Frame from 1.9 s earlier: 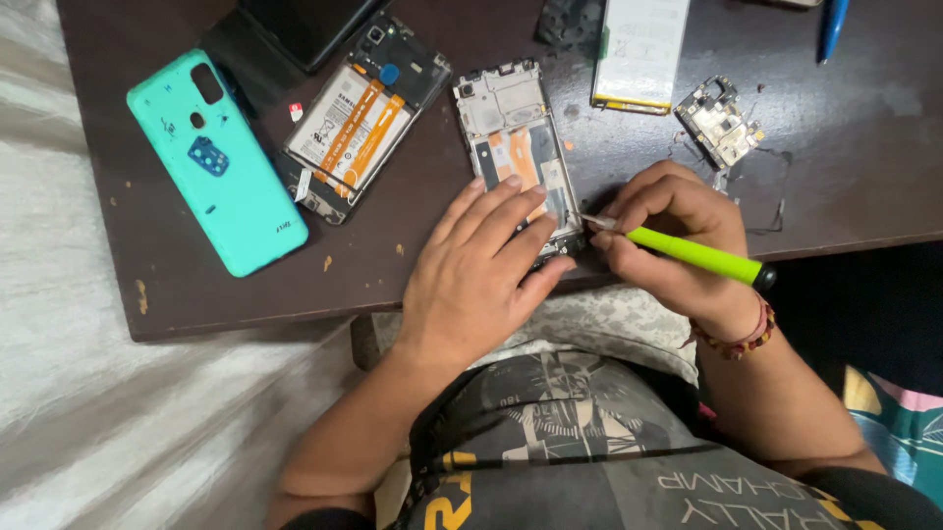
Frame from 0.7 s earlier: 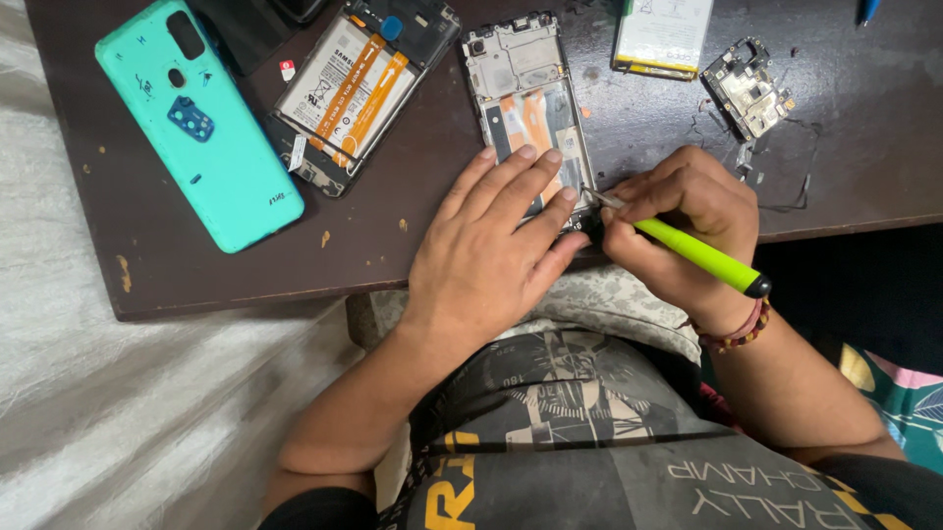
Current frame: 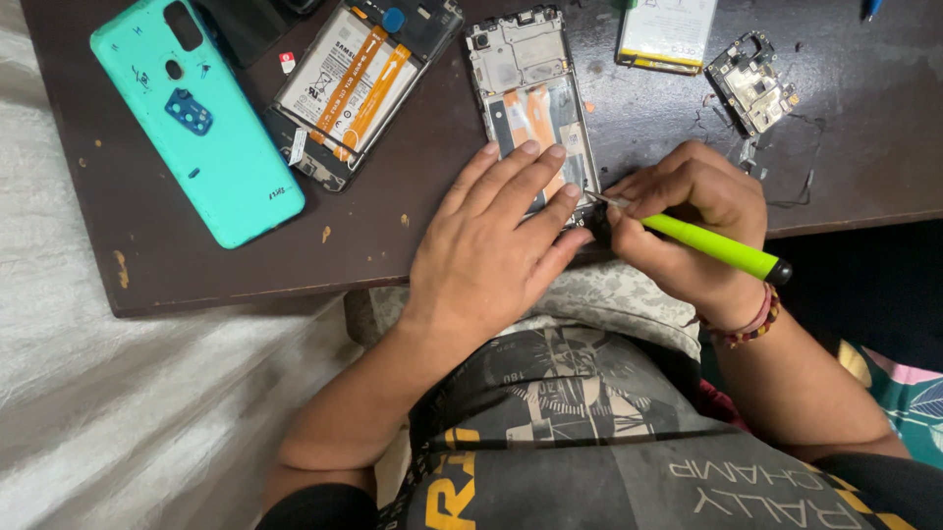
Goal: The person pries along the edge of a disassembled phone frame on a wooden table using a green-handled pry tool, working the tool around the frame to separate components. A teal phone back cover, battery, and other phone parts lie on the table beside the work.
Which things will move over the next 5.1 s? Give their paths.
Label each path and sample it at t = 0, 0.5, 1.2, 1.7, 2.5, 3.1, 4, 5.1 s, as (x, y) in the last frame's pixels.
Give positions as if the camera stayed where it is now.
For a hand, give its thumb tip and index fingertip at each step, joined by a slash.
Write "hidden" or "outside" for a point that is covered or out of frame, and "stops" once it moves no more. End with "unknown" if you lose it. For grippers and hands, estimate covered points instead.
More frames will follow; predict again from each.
green-handled pry tool: (693, 236) (681, 248) (678, 252) (670, 260) (661, 266) (685, 241) (674, 232) (672, 234)
right hand: (611, 214)/(638, 211) (603, 218)/(630, 216) (601, 218)/(627, 219) (600, 221)/(624, 225) (592, 231)/(622, 236) (605, 213)/(638, 212) (599, 203)/(628, 203) (600, 203)/(629, 199)

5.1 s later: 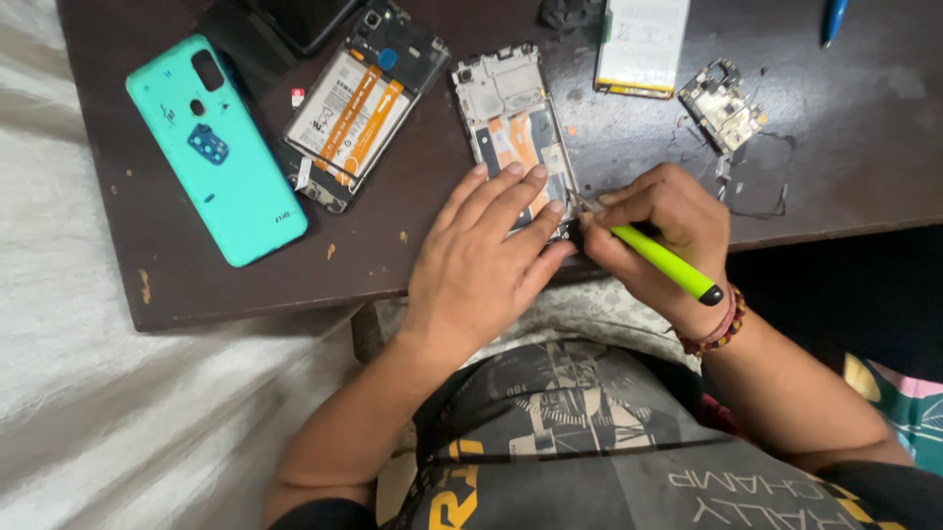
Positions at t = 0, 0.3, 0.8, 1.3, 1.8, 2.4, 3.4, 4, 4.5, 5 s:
silver phone frame with orange strip: (516, 146) (523, 149) (526, 139) (519, 140) (514, 137) (507, 131) (505, 136) (502, 135) (499, 134) hidden
right hand: (587, 224)/(611, 220) (591, 222)/(617, 221) (592, 213)/(626, 209) (598, 214)/(627, 207) (592, 218)/(623, 214) (584, 214)/(613, 212) (578, 216)/(607, 215) (579, 215)/(612, 216) (579, 216)/(608, 218) (574, 212)/(604, 211)

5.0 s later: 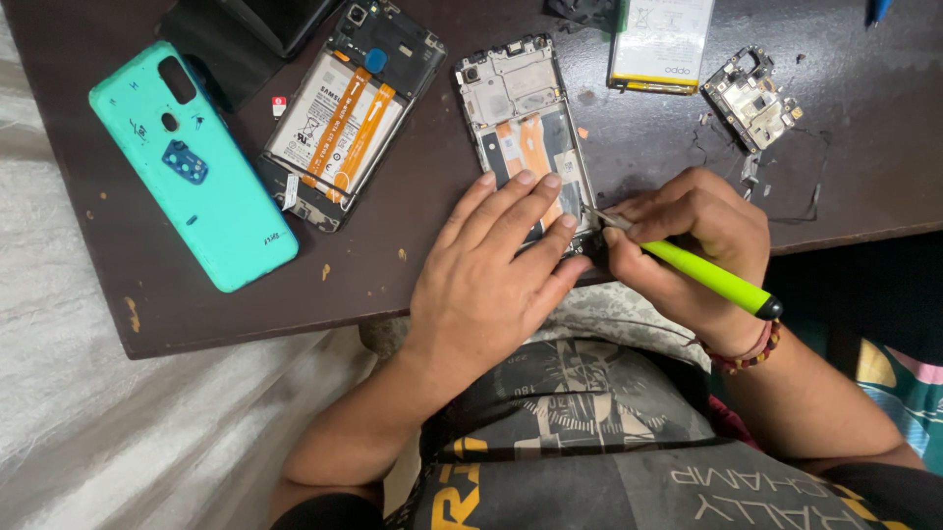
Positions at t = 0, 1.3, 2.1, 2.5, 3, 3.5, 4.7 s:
green-handled pry tool: (687, 264) (682, 269) (700, 269) (688, 271) (673, 280) (689, 278) (683, 275)
right hand: (609, 231)/(643, 231) (605, 236)/(639, 234) (615, 240)/(652, 244) (604, 244)/(640, 244) (595, 244)/(627, 248) (609, 246)/(642, 247) (605, 239)/(640, 242)

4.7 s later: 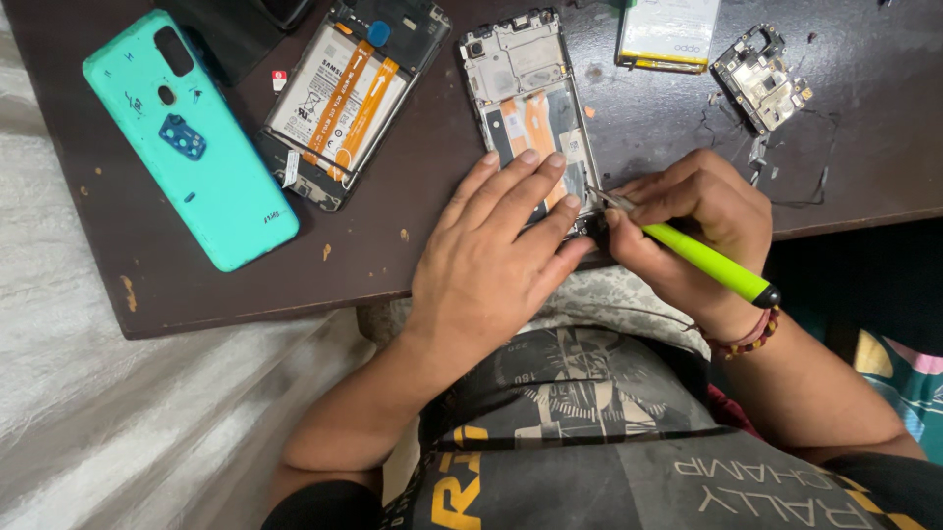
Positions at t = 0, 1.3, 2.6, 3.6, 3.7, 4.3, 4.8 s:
green-handled pry tool: (687, 247) (666, 241) stops

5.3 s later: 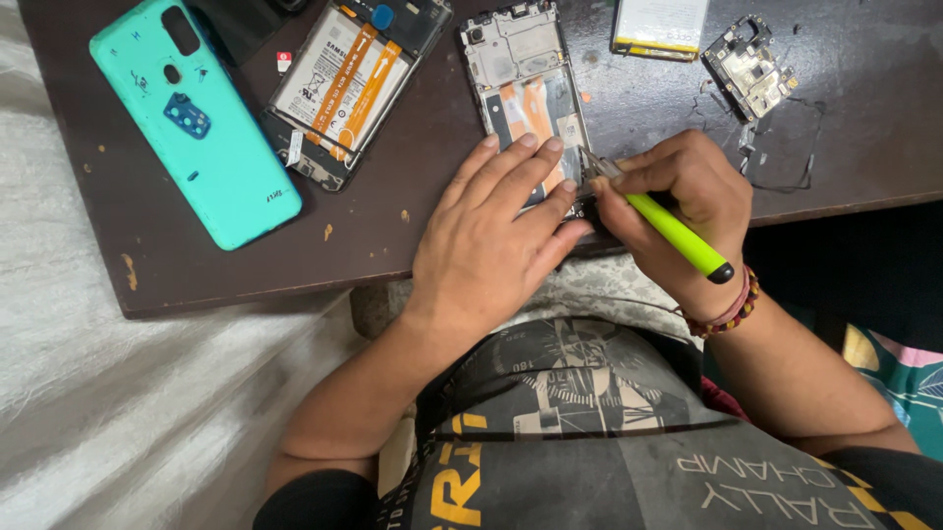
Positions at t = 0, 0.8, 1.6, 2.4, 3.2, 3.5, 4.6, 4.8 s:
green-handled pry tool: (663, 221) (663, 217) (673, 220) (687, 234) (678, 215) stops
left hand: (582, 233)/(569, 190) (580, 233)/(566, 190) (581, 232)/(567, 189) (569, 222)/(574, 196) (586, 234)/(566, 165) (579, 231)/(565, 167) (580, 226)/(563, 154) (579, 227)/(562, 153)
right hand: (600, 184)/(632, 183) (598, 185)/(637, 186) (605, 186)/(639, 187) (616, 234)/(644, 218) (608, 192)/(634, 187) (605, 189)/(631, 187) stops

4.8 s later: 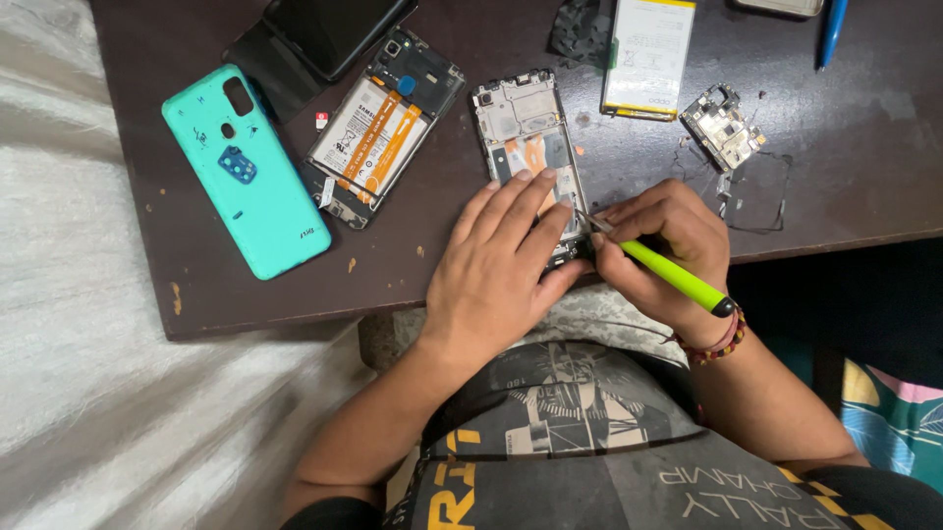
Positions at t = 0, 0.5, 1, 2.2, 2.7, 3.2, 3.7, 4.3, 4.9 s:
green-handled pry tool: (657, 264) (661, 263) (696, 255) (618, 235) (631, 242) (618, 253) (604, 262) stops
silver phone frame with orange strip: (532, 168) (531, 169) (533, 173) (531, 176) (548, 172) (549, 177) stops
left hand: (578, 270)/(562, 206) (580, 270)/(562, 210) (578, 265)/(560, 208) (568, 261)/(536, 180) (545, 252)/(544, 196) (515, 244)/(533, 211) (461, 231)/(490, 188) (493, 254)/(501, 218) (495, 243)/(491, 216)
right hand: (595, 236)/(618, 236) (597, 237)/(621, 234) (631, 219)/(641, 211) (587, 212)/(569, 193) (586, 214)/(579, 196) (578, 232)/(567, 206) (570, 251)/(556, 225) (569, 250)/(548, 235) (559, 245)/(542, 229)

